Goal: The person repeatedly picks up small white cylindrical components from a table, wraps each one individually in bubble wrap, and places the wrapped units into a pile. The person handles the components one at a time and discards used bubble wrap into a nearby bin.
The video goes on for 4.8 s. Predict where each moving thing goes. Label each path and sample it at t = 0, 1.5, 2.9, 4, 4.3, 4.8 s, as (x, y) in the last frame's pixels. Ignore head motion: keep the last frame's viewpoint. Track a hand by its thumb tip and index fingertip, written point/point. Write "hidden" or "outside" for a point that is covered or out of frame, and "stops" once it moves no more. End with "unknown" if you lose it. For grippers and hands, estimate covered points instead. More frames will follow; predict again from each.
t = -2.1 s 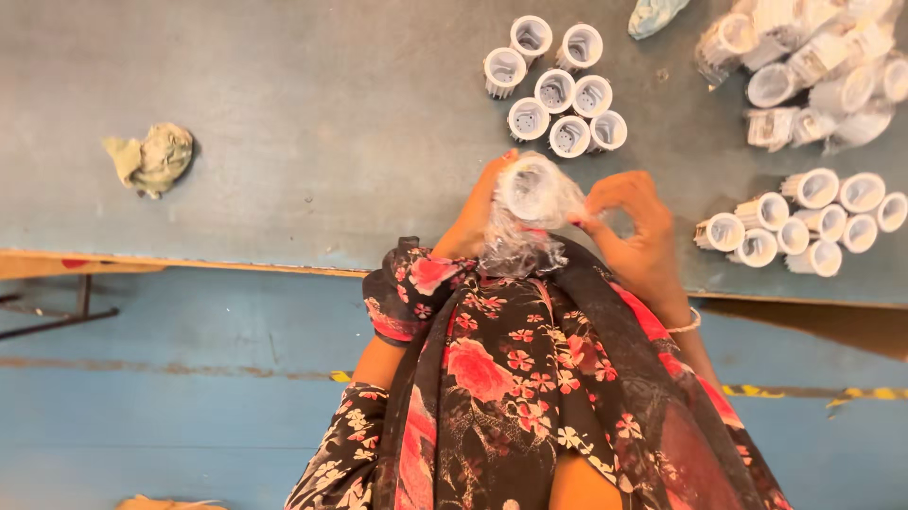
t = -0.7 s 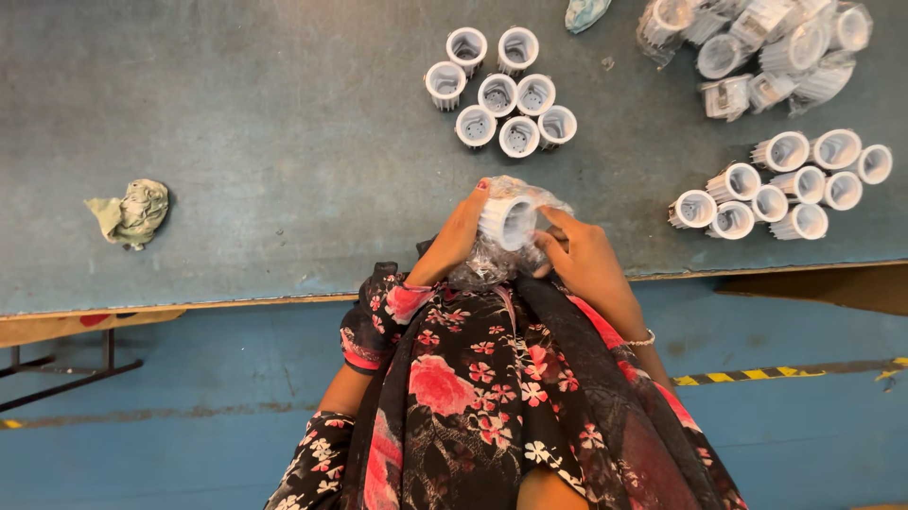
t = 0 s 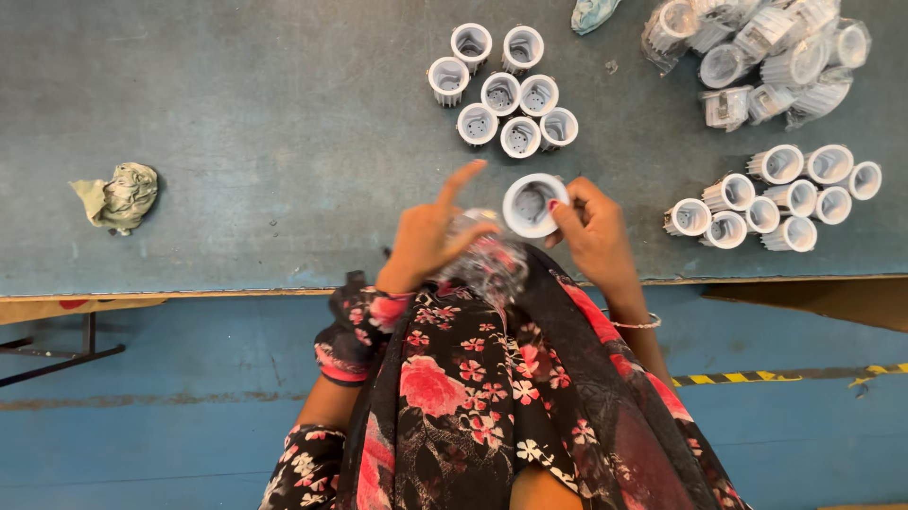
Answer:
white ribbed cylindrical component: (535, 205) (524, 226) (568, 67) stops
white ribbed cylindrical component: (670, 28) (670, 28) (673, 14) (514, 178) (499, 180) (490, 171)
bunch of clear plastic wrap: (485, 258) (500, 272) (448, 204) (488, 238) (475, 242) (472, 239)
left hand: (494, 227)/(471, 159) (515, 254)/(518, 195) (434, 174)/(430, 165) (492, 152)/(516, 153) (475, 143)/(508, 141) (456, 138)/(496, 142)
right hand: (555, 204)/(552, 211) (502, 228)/(541, 221) (650, 33)/(674, 5) (528, 209)/(546, 192) (573, 177)/(579, 176) (605, 173)/(606, 168)

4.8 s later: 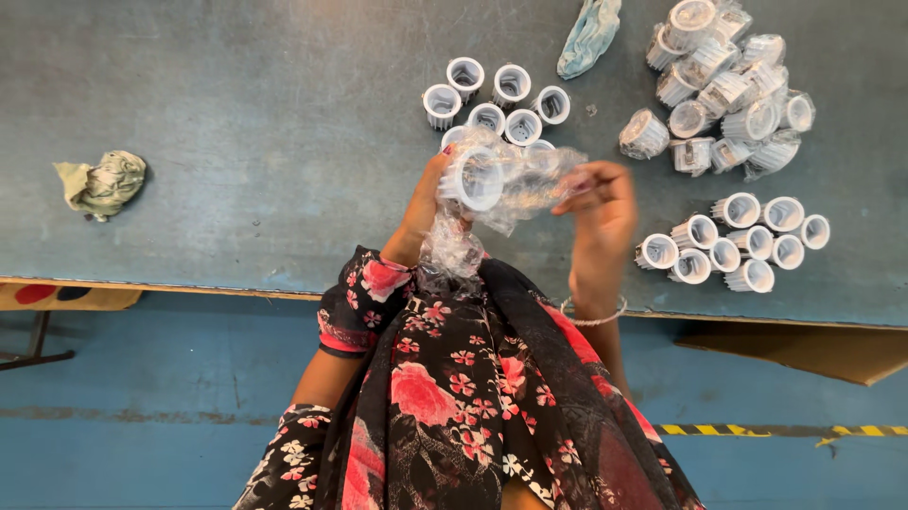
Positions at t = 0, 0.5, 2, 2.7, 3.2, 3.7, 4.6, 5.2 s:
white ribbed cylindrical component: (472, 178) (484, 182) (503, 223) (497, 215) (529, 230) (571, 248) (624, 259) (635, 258)
bunch of clear plastic wrap: (451, 248) (464, 252) (467, 280) (463, 278) (480, 292) (507, 302) (504, 226) (534, 245)
left hand: (443, 150)/(481, 159) (454, 160)/(486, 163) (503, 257)/(508, 191) (500, 256)/(506, 197) (514, 269)/(527, 212) (539, 281)/(560, 230) (501, 197)/(507, 177) (530, 201)/(543, 186)
right hand: (576, 185)/(579, 181) (504, 213)/(514, 168) (517, 196)/(545, 237) (518, 196)/(529, 235) (553, 227)/(551, 253) (579, 256)/(584, 271) (620, 264)/(610, 282) (615, 124)/(655, 107)

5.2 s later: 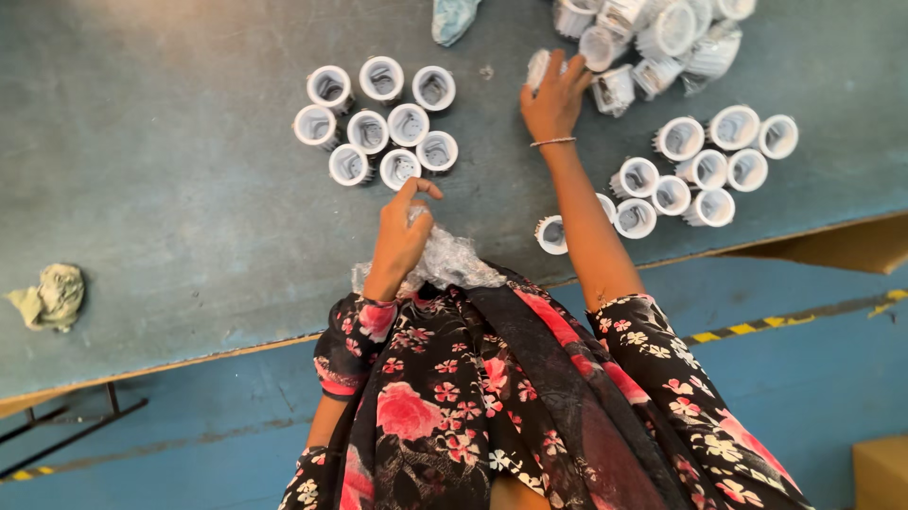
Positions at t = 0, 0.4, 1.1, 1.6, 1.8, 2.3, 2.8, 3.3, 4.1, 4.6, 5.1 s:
white ribbed cylindrical component: (546, 72) (455, 187) (363, 235) (360, 235) (343, 221) (336, 219) (368, 217) (400, 232) (378, 259) (384, 268) (368, 248)
bunch of clear plastic wrap: (440, 259) (438, 263) (382, 292) (375, 284) (365, 282) (366, 289) (395, 277) (406, 273) (380, 320) (383, 330) (375, 316)
left hand: (423, 216)/(433, 195) (421, 191)/(437, 168) (342, 216)/(390, 193) (337, 221)/(384, 197) (313, 215)/(362, 186) (302, 221)/(352, 189) (356, 222)/(386, 195) (371, 202)/(404, 201) (397, 282)/(384, 215) (400, 290)/(385, 221) (388, 276)/(370, 210)
right hand: (517, 79)/(553, 48) (475, 180)/(471, 171) (424, 230)/(421, 245) (432, 194)/(446, 196) (419, 245)/(432, 229) (405, 286)/(404, 281) (420, 247)/(433, 246) (416, 254)/(419, 245) (424, 229)/(421, 264) (387, 231)/(407, 259) (353, 278)/(398, 225)

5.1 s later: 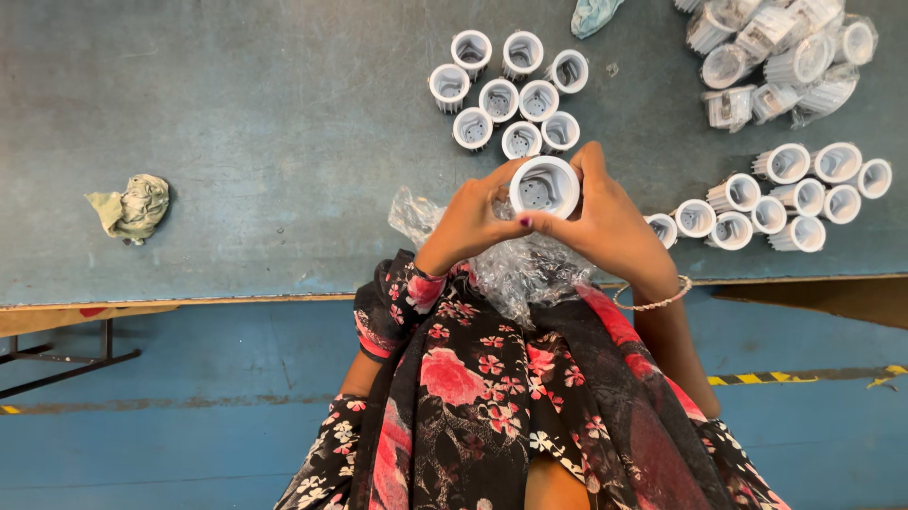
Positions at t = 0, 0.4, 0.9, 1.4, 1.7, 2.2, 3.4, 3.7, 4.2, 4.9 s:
white ribbed cylindrical component: (543, 190) (541, 85) (555, 24) stops
white ribbed cylindrical component: outside outside outside outside outside (512, 166) (479, 148) (459, 133) (489, 155) (506, 159)
bunch of clear plastic wrap: (514, 265) (500, 211) (472, 194) (484, 188) (481, 193) (496, 243) (500, 212) (486, 203) (499, 229) (512, 237)
left hand: (539, 227)/(535, 159) (514, 177)/(489, 108) (471, 164)/(451, 169) (471, 159)/(471, 146) (474, 155)/(469, 144) (479, 161)/(507, 156) (458, 141)/(490, 130) (438, 137)/(472, 124) (475, 155)/(485, 130) (483, 152)/(511, 152)
right hand: (521, 216)/(569, 176) (528, 114)/(557, 61) (533, 26)/outside outside outside (522, 208)/(530, 183) (572, 192)/(586, 176) (593, 175)/(590, 157) (531, 203)/(542, 159) (617, 180)/(603, 168)

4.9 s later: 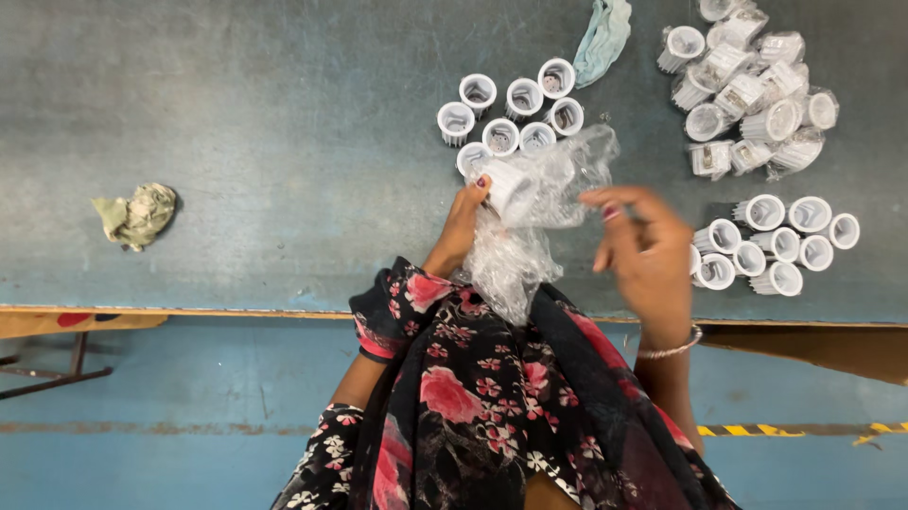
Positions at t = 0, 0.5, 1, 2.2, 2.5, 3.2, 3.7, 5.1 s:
white ribbed cylindrical component: (506, 188) (542, 213) (620, 192) (528, 202) (531, 211) (510, 56) (496, 59) (496, 59)
white ribbed cylindrical component: (681, 47) (681, 47) (681, 47) (681, 47) (681, 47) (681, 47) (681, 47) (506, 195)
bunch of clear plastic wrap: (508, 264) (519, 269) (506, 218) (517, 276) (499, 273) (470, 215) (450, 215) (510, 266)
left hand: (485, 181)/(511, 184) (512, 199)/(532, 192) (487, 198)/(481, 183) (534, 232)/(529, 171) (528, 229)/(528, 181) (455, 191)/(448, 140) (426, 191)/(438, 166) (486, 185)/(507, 184)
right hand: (610, 208)/(598, 197) (577, 222)/(585, 227) (634, 190)/(620, 199) (536, 232)/(551, 223) (504, 228)/(548, 192) (516, 43)/(523, 42) outside (532, 233)/(548, 222)

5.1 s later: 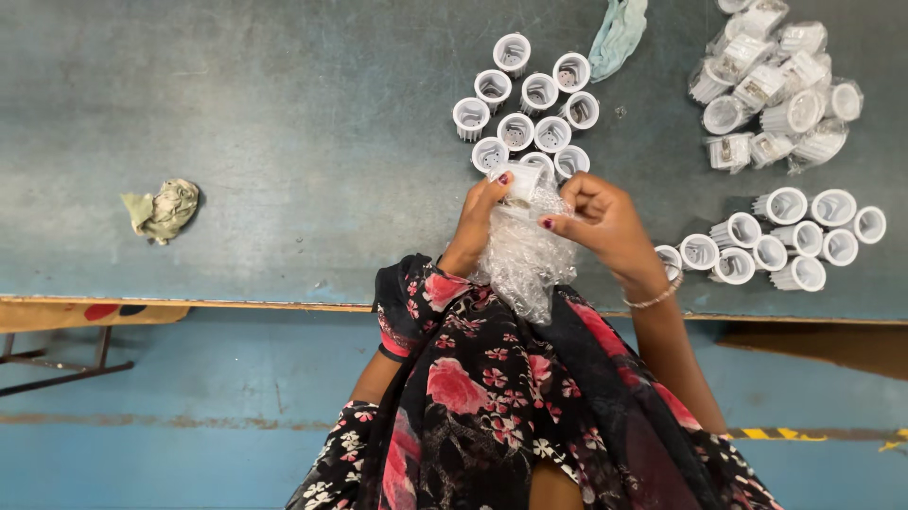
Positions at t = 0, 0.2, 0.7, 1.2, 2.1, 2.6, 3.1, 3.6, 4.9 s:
white ribbed cylindrical component: (521, 188) (493, 161) (510, 179) (509, 173) (579, 193) (554, 207) (557, 215) (557, 220) (652, 227)
bunch of clear plastic wrap: (525, 258) (517, 233) (518, 240) (527, 239) (503, 230) (517, 259) (515, 269) (510, 272) (519, 207)
left hand: (502, 177)/(522, 177) (481, 161)/(497, 157) (504, 180)/(505, 161) (486, 173)/(504, 165) (525, 196)/(510, 163) (563, 234)/(550, 172) (558, 241)/(551, 180) (554, 244)/(549, 182) (513, 194)/(500, 183)
right hand: (548, 223)/(564, 212) (558, 222)/(561, 218) (560, 209)/(555, 204) (647, 180)/(636, 168) (600, 234)/(587, 216) (569, 242)/(565, 222) (556, 253)/(570, 176) (544, 258)/(534, 201) (641, 228)/(684, 202)

